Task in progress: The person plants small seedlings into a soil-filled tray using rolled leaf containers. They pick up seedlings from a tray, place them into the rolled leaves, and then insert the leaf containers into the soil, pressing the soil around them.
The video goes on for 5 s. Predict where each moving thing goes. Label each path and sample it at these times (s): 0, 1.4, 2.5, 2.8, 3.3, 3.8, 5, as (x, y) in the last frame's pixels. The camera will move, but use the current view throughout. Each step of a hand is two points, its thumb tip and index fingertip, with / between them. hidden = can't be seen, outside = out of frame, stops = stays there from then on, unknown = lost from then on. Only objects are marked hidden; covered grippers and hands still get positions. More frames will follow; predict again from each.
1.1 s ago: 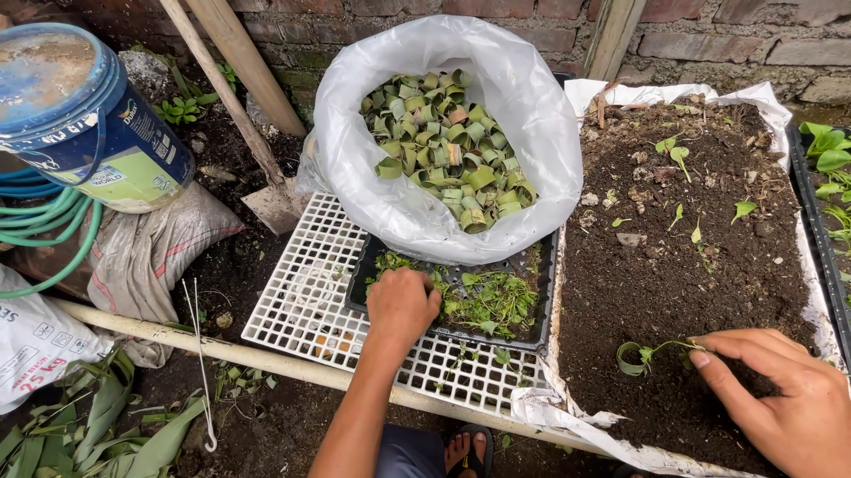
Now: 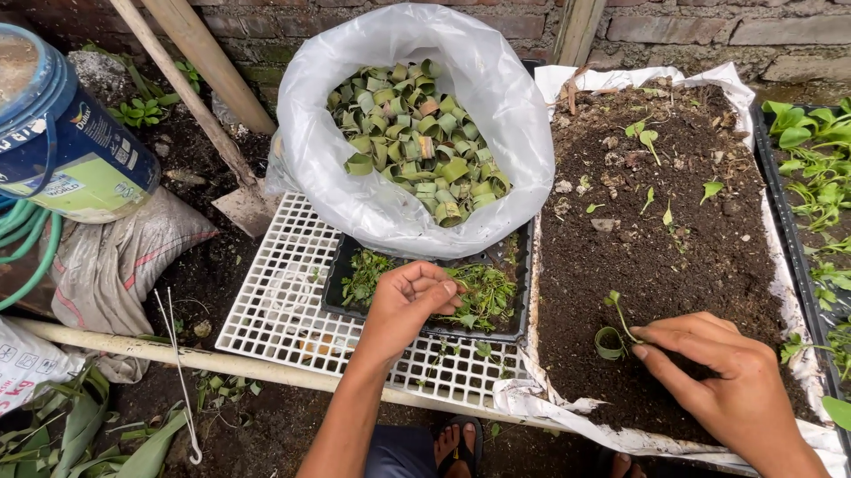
thin long-stemmed seedling: (620, 313) (546, 317) (546, 317) (546, 317) (546, 317) (546, 317) hidden
small leafy seedling: (459, 284) (684, 308) (667, 351) (671, 354) (657, 357) (657, 356) (663, 361)
clump of green seedlings: (487, 288) (487, 288) (492, 290) (420, 263) (388, 285) (373, 278) (373, 278)
left hand: (455, 287)/(455, 286) (433, 279)/(440, 273) (480, 290)/(474, 286) (410, 254)/(412, 251) (406, 271)/(409, 263) (491, 312)/(500, 295) (429, 272)/(429, 267)
right hand: (639, 353)/(633, 339) (714, 317)/(708, 303) (695, 352)/(691, 338) (697, 355)/(694, 341) (687, 361)/(682, 344) stops

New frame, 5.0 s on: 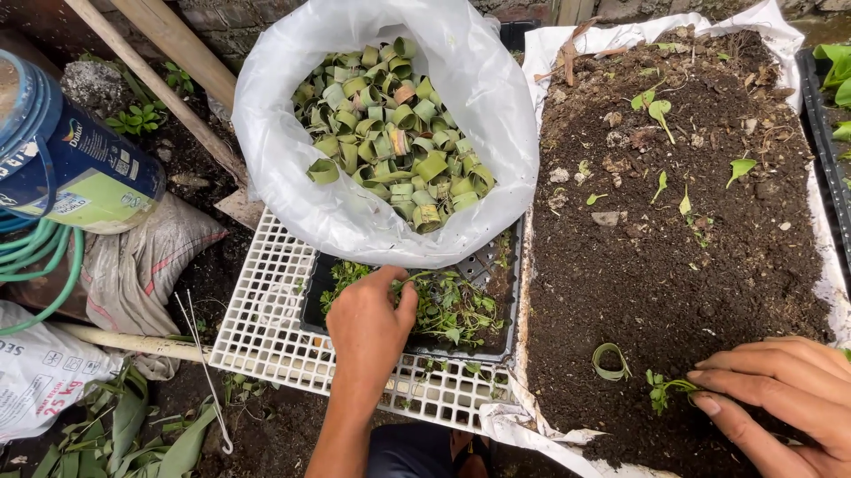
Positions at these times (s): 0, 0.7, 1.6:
small leafy seedling: (665, 389) (594, 376) (549, 358)
small green seedling: (418, 278) (452, 319) (521, 346)
left hand: (404, 284)/(405, 278) (443, 335)/(441, 327) (512, 354)/(510, 350)
right hand: (695, 395)/(691, 376) (617, 401)/(612, 382) (563, 375)/(558, 361)

